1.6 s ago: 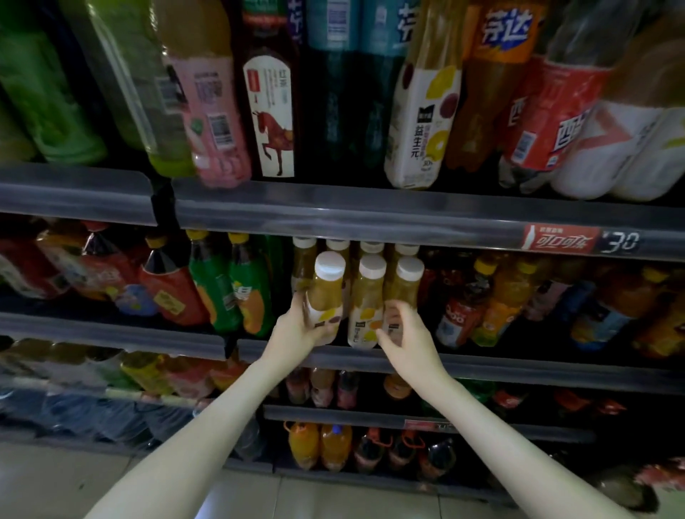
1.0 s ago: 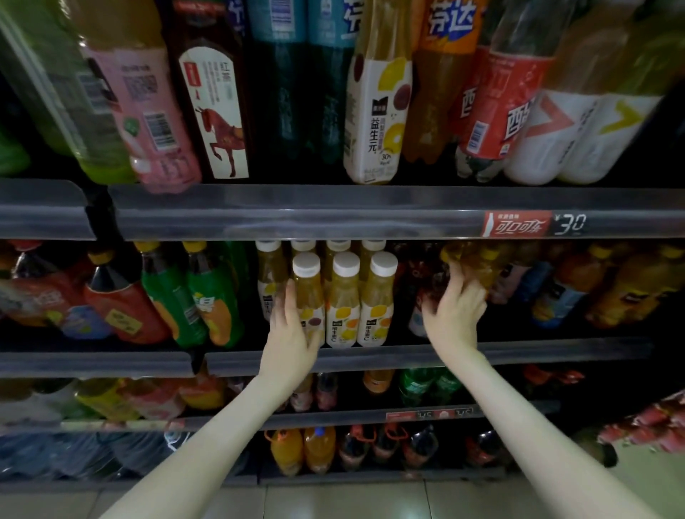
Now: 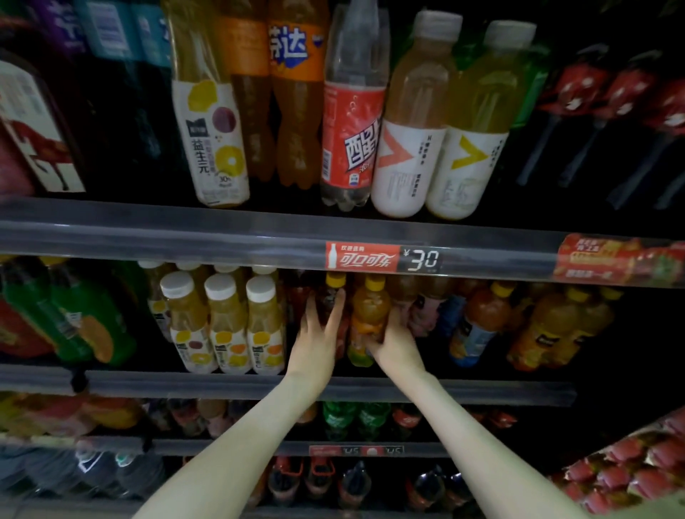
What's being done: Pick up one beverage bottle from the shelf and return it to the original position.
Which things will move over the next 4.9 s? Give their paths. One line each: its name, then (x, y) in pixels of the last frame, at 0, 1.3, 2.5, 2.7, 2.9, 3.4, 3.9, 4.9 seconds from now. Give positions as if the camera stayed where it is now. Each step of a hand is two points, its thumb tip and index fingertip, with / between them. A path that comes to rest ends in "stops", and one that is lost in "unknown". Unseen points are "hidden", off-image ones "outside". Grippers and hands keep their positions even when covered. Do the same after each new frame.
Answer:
yellow juice bottle with white cap and fruit label: (211, 110) (216, 98) (107, 343) (104, 336) (130, 324) (152, 313) (147, 318) (147, 318)
left hand: (329, 348)/(332, 290) (215, 145)/(176, 58) (96, 333)/(69, 298) (102, 317)/(77, 289) (126, 305)/(104, 276) (177, 339)/(125, 276) (215, 356)/(182, 303) (330, 363)/(338, 308)
right hand: (362, 331)/(383, 307) (179, 128)/(208, 73) (105, 359)/(114, 310) (183, 342)/(186, 294) (229, 342)/(238, 284) (220, 341)/(237, 283) (260, 353)/(273, 303) (350, 359)/(379, 313)

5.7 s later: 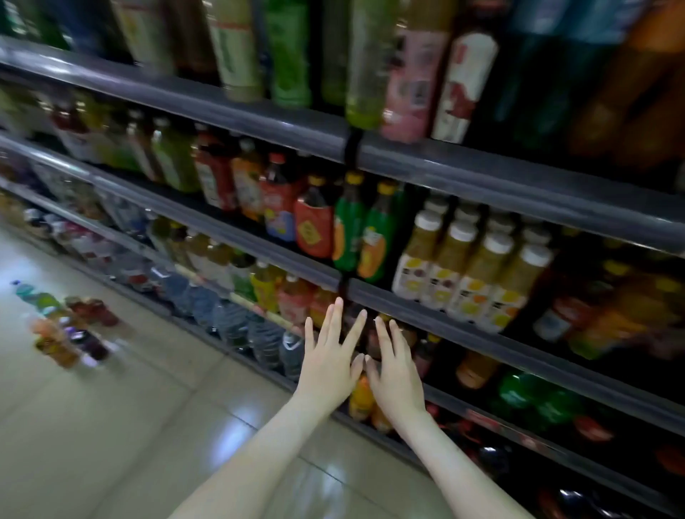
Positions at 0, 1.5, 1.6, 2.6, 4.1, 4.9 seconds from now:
cloudy white C100 lemon drink bottle: hidden (138, 7) (150, 11) outside outside outside
left hand: (353, 354)/(352, 309) (61, 65)/(50, 26) (55, 69)/(47, 35) outside outside outside
right hand: (358, 352)/(372, 314) (129, 32)/outside (136, 40)/(167, 22) outside outside outside

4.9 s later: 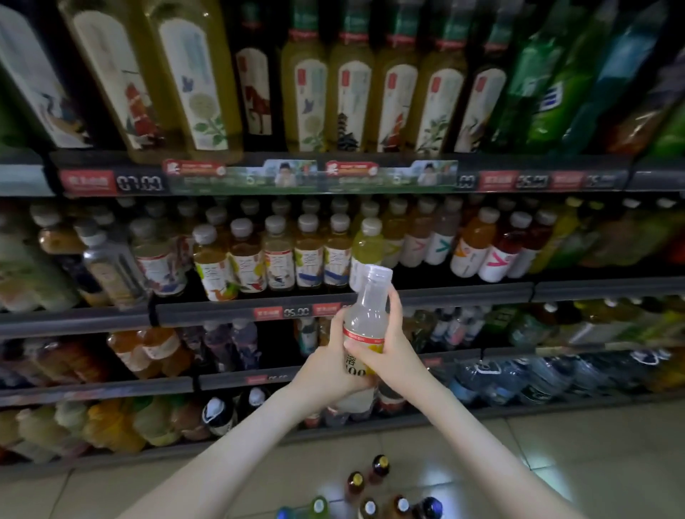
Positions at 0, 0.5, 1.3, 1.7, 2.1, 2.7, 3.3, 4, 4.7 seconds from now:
cloudy white C100 lemon drink bottle: (365, 330) (515, 321) (480, 244) (643, 149) outside outside (618, 96) stops
teal Fanta bottle with blue cap: (612, 80) (612, 80) (612, 80) (612, 80) (612, 80) (636, 90) (633, 61) outside outside
left hand: (379, 378)/(352, 303) (515, 347)/(500, 292) (439, 232)/(446, 206) (547, 171)/(563, 133) (616, 102)/(641, 36) (645, 110)/(658, 52) (659, 67)/(625, 12) outside outside
right hand: (344, 340)/(386, 281) (506, 319)/(526, 286) (469, 244)/(502, 207) (624, 151)/outside outside outside (612, 101)/(670, 53) (669, 141)/outside outside

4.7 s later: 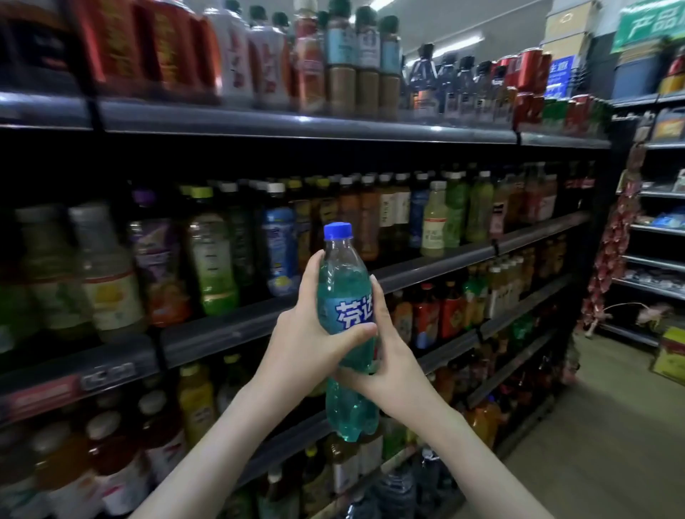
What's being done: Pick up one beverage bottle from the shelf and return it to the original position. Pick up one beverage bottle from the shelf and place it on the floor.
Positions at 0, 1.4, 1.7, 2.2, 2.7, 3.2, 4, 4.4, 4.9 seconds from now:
teal Fanta bottle with blue cap: (347, 330) (552, 187) (523, 194) (516, 195) (529, 188) (529, 188) hidden hidden hidden
dark red tea bottle with horse label: hidden (506, 203) (506, 203) (506, 203) (506, 203) (500, 205) (517, 298) (519, 429) outside
left hand: (389, 323)/(337, 239) (506, 208)/(510, 188) (502, 205)/(502, 188) (502, 207)/(504, 188) (503, 211)/(505, 192) (500, 220)/(501, 197) (538, 313)/(507, 302) (552, 497)/(522, 498) outside
right hand: (339, 363)/(386, 270) (529, 202)/(567, 179) (510, 207)/(528, 178) (508, 207)/(521, 180) (511, 209)/(527, 185) (497, 216)/(503, 191) (529, 313)/(502, 290) (535, 448)/(493, 423) outside

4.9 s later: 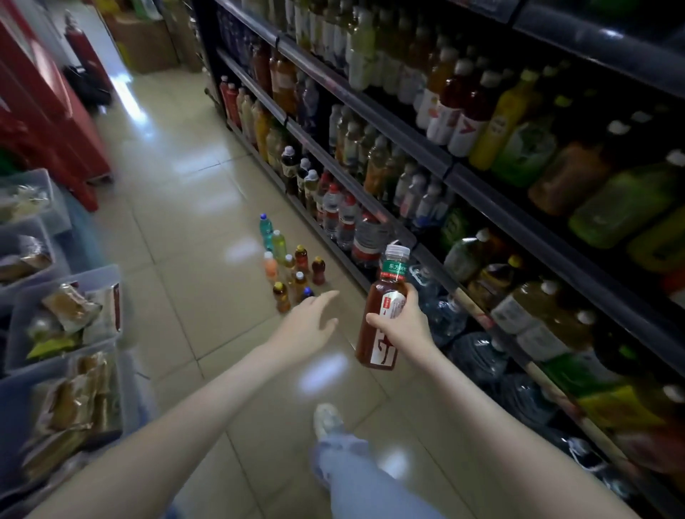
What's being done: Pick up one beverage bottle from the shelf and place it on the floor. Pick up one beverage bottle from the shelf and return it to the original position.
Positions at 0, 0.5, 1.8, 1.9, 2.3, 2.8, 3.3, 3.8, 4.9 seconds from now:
dark red tea bottle with horse label: (384, 308) (273, 166) outside outside outside outside outside outside outside
left hand: (336, 317)/(339, 287) (220, 166)/(230, 155) outside outside outside outside outside outside outside
right hand: (369, 315)/(400, 283) (255, 162)/(285, 149) outside outside outside outside outside outside outside

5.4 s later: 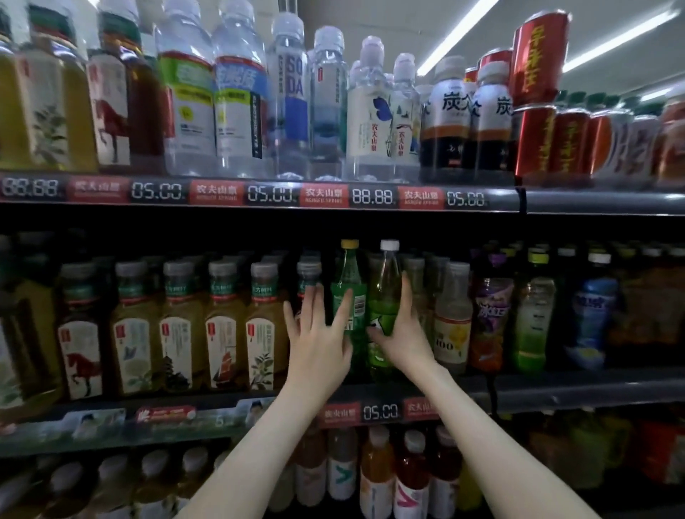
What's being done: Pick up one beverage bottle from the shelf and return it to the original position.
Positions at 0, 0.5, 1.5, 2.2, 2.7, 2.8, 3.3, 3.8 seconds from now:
bright green soda bottle with white cap: (385, 308) (548, 323) outside outside outside outside outside outside
left hand: (341, 343)/(343, 294) (524, 411)/(517, 344) outside outside outside outside outside outside
right hand: (368, 325)/(407, 269) (519, 354)/(600, 290) outside outside outside outside outside outside

